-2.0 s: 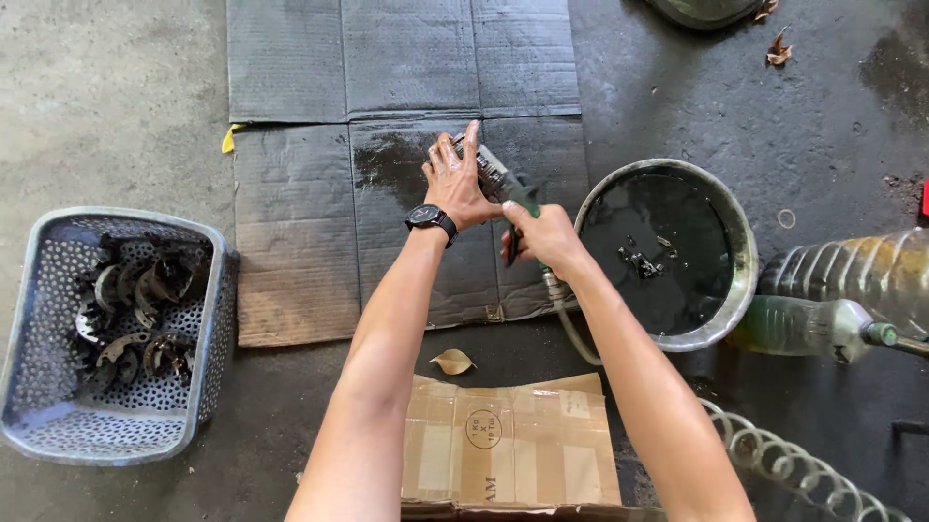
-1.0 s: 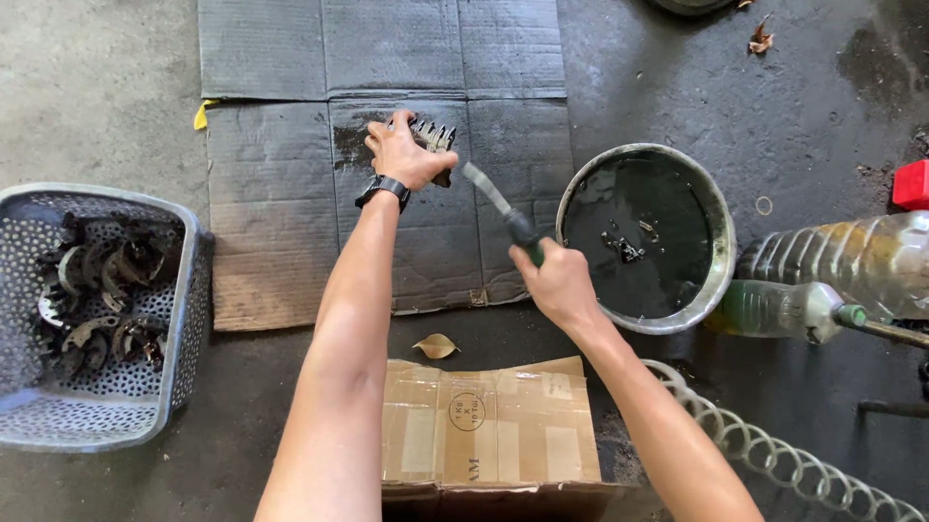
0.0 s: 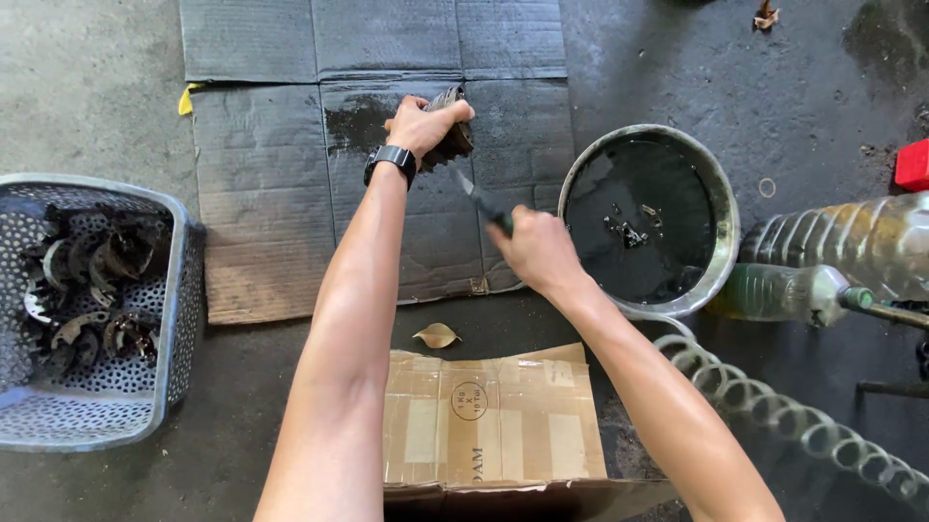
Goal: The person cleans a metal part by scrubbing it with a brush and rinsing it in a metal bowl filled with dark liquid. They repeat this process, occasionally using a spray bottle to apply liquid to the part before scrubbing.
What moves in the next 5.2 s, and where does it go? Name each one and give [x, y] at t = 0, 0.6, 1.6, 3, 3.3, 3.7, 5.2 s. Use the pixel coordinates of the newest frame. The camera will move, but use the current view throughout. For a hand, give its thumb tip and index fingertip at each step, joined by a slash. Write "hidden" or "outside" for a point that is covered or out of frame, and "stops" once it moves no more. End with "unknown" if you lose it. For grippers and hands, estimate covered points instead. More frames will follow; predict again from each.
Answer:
stack of curved metal parts: [447, 130] [431, 127] [424, 157] [427, 141] [420, 136] [419, 129] [422, 120]
green air blow gun with hose: [492, 212] [523, 221] [536, 195] [522, 194] [530, 191] [514, 207] [520, 212]
left hand: [467, 115]/[421, 103] [444, 87]/[437, 109] [444, 154]/[420, 125] [434, 118]/[430, 123] [427, 104]/[426, 118] [411, 90]/[424, 117] [418, 83]/[417, 96]
right hand: [488, 225]/[516, 230] [516, 232]/[537, 238] [525, 215]/[543, 221] [508, 216]/[527, 223] [513, 214]/[531, 229] [503, 226]/[522, 230] [507, 233]/[518, 245]

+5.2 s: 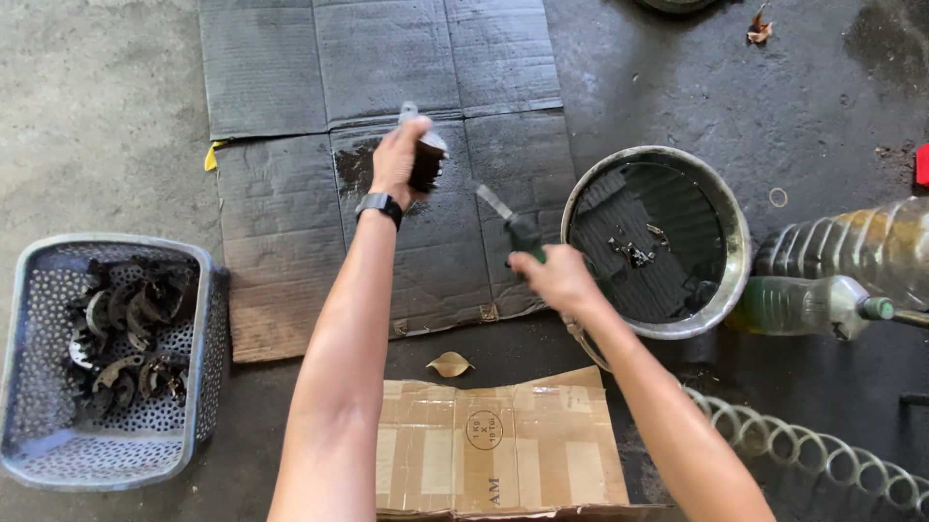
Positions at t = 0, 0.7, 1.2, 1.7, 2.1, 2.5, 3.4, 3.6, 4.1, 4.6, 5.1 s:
stack of curved metal parts: [425, 155] [442, 158] [434, 157] [474, 153] [589, 189] [649, 229] [648, 239] [646, 238] [646, 237] [642, 237] [637, 231]
green air blow gun with hose: [523, 236] [497, 187] [557, 268] [508, 344] [488, 339] stops
plastic squeeze bottle with green cap: [804, 306] [804, 306] [804, 306] [804, 306] [804, 306] [798, 270] [857, 291] [862, 296] [890, 308] [882, 320] [846, 334]
left hand: [419, 122]/[420, 132] [464, 195]/[420, 108] [454, 186]/[419, 116] [488, 184]/[464, 113] [595, 223]/[588, 139] [649, 263]/[649, 176] [642, 277]/[651, 188] [642, 275]/[650, 189] [641, 273]/[644, 186] [640, 271]/[640, 185] [639, 263]/[627, 182]
right hand: [513, 257]/[525, 267] [489, 205]/[506, 227] [544, 292]/[561, 289] [529, 371]/[521, 340] [786, 320]/[836, 330] [765, 279]/[819, 260] [789, 274]/[790, 252] [793, 280]/[790, 252] [818, 288]/[816, 265] [813, 297]/[816, 285] [788, 313]/[782, 299]

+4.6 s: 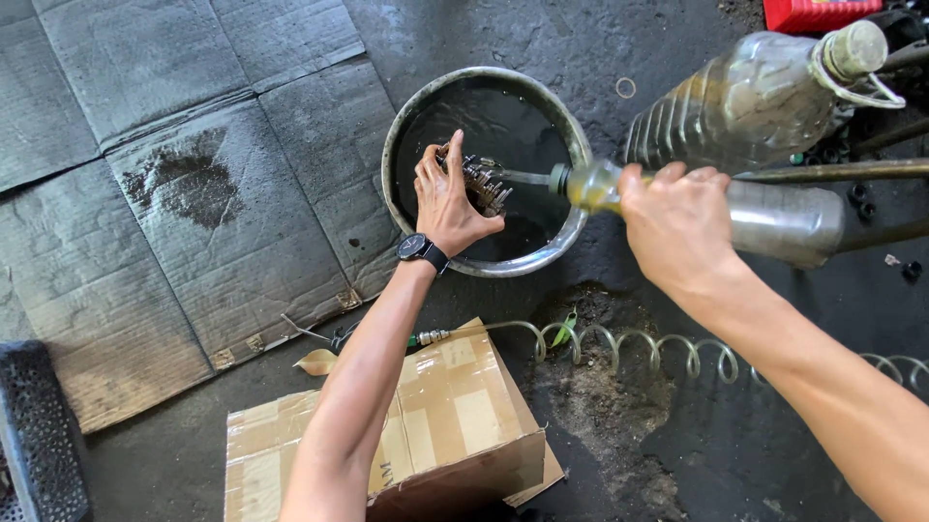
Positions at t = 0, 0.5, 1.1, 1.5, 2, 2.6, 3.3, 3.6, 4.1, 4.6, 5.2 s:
stack of curved metal parts: [482, 183] [478, 178] [484, 182] [493, 184] [477, 179] [488, 189] [467, 184] [462, 186] [469, 182] [484, 172] [473, 179]
plastic squeeze bottle with green cap: [708, 209] [688, 232] [687, 201] [669, 196] [703, 218] [676, 205] [700, 214] [693, 221] [690, 234] [685, 248] [674, 260]
left hand: [498, 219]/[456, 128] [496, 210]/[445, 129] [502, 214]/[456, 127] [510, 221]/[470, 131] [496, 203]/[453, 143] [507, 221]/[470, 150] [473, 175]/[459, 154] [461, 179]/[465, 162] [473, 160]/[464, 153] [478, 128]/[488, 156] [472, 139]/[468, 169]
right hand: [647, 201]/[650, 187] [637, 223]/[631, 210] [628, 197]/[625, 172] [611, 196]/[602, 163] [646, 212]/[642, 198] [616, 197]/[614, 183] [629, 206]/[627, 194] [628, 213]/[626, 206] [629, 222]/[627, 211] [630, 237]/[627, 224] [620, 250]/[618, 237]

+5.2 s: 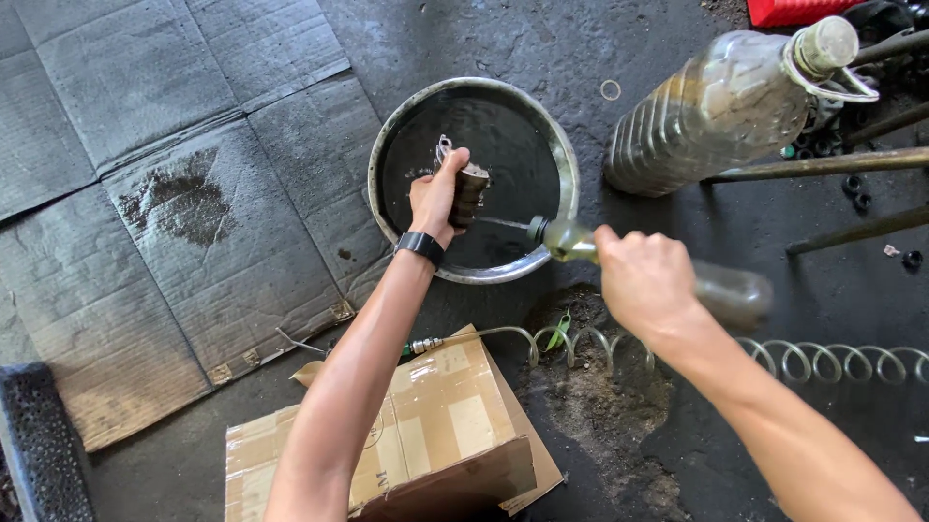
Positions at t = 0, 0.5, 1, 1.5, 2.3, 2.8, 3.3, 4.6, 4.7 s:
stack of curved metal parts: [466, 190] [498, 125] [539, 126] [515, 170] [488, 131] [482, 109] [288, 106] [235, 181] [238, 178]
green air blow gun with hose: [406, 349] [406, 349] [406, 349] [296, 334] [350, 283] [375, 249] [407, 233] [256, 233] [245, 220]
plastic squeeze bottle with green cap: [660, 271] [642, 171] stops
left hand: [463, 151]/[461, 180] [531, 155]/[475, 82] [548, 174]/[524, 60] [527, 213]/[501, 109] [517, 160]/[457, 87] [513, 130]/[453, 81] [328, 139]/[256, 74] [277, 209]/[205, 157] [280, 207]/[205, 153]
right hand: [614, 257]/[612, 244] [626, 182]/[643, 165] [526, 283]/[530, 280] [408, 348]/[388, 338] [391, 329]/[387, 322] [391, 281]/[389, 285] [421, 255]/[413, 266] [314, 223]/[344, 244] [305, 240]/[331, 256]

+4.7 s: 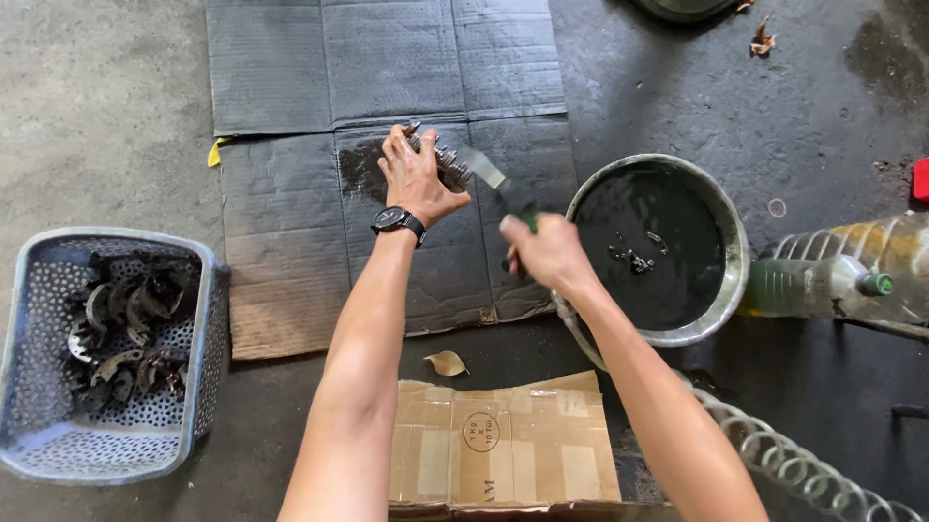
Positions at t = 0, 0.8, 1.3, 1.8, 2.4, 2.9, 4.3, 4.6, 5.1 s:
stack of curved metal parts: [443, 162] [465, 161] [468, 165] [446, 161] [444, 156] [441, 160] [444, 163] [432, 162] [432, 159]
green air blow gun with hose: [518, 204] [513, 183] [507, 200] [550, 220] [532, 250] [547, 233] [523, 232] [520, 249] [536, 232]
left hand: [463, 197]/[429, 133] [490, 203]/[445, 116] [494, 201]/[448, 114] [464, 187]/[423, 117] [454, 144]/[428, 132] [439, 110]/[448, 139] [448, 111]/[455, 142] [432, 109]/[437, 134] [441, 125]/[446, 149]
right hand: [500, 234]/[509, 255] [499, 207]/[504, 228] [498, 220]/[505, 240] [534, 238]/[545, 259] [529, 265]/[551, 264] [531, 252]/[545, 246] [513, 257]/[538, 255] [519, 264]/[535, 259] [525, 258]/[546, 257]

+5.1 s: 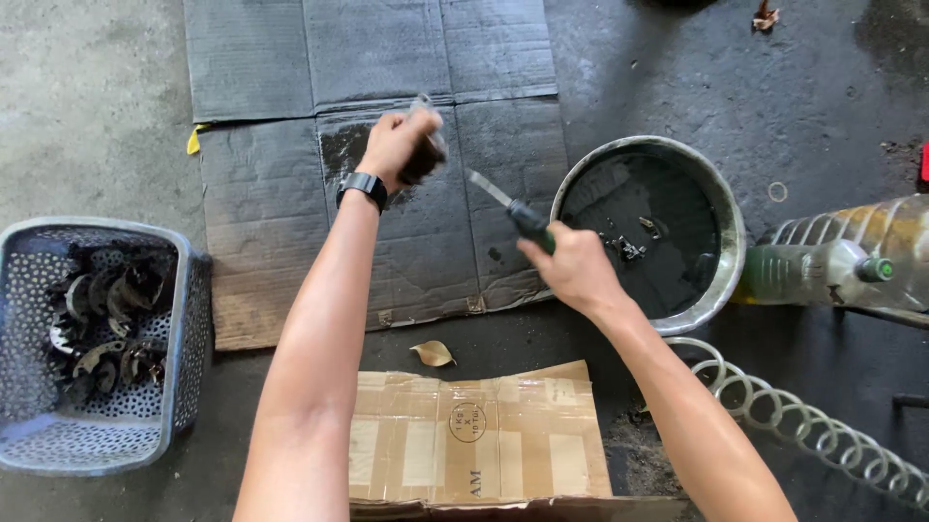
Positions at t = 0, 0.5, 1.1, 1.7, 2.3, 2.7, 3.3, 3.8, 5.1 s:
stack of curved metal parts: [424, 146] [421, 165] [421, 176] [418, 162] [407, 154] [408, 150] [404, 145] [401, 147] [82, 370]
green air blow gun with hose: [530, 223] [528, 231] [509, 215] [507, 218] [508, 226] [515, 223] [506, 232] [504, 225] [430, 253]
left hand: [432, 111]/[438, 136] [438, 163]/[417, 134] [436, 164]/[432, 148] [424, 146]/[432, 138] [396, 125]/[413, 130] [392, 124]/[417, 125] [381, 115]/[413, 120] [385, 118]/[413, 121] [36, 358]/outside
right hand: [519, 250]/[540, 249] [520, 254]/[541, 248] [502, 239]/[527, 239] [500, 241]/[522, 242] [498, 251]/[512, 244] [503, 250]/[525, 252] [495, 253]/[515, 254] [495, 245]/[521, 248] [428, 281]/[426, 274]

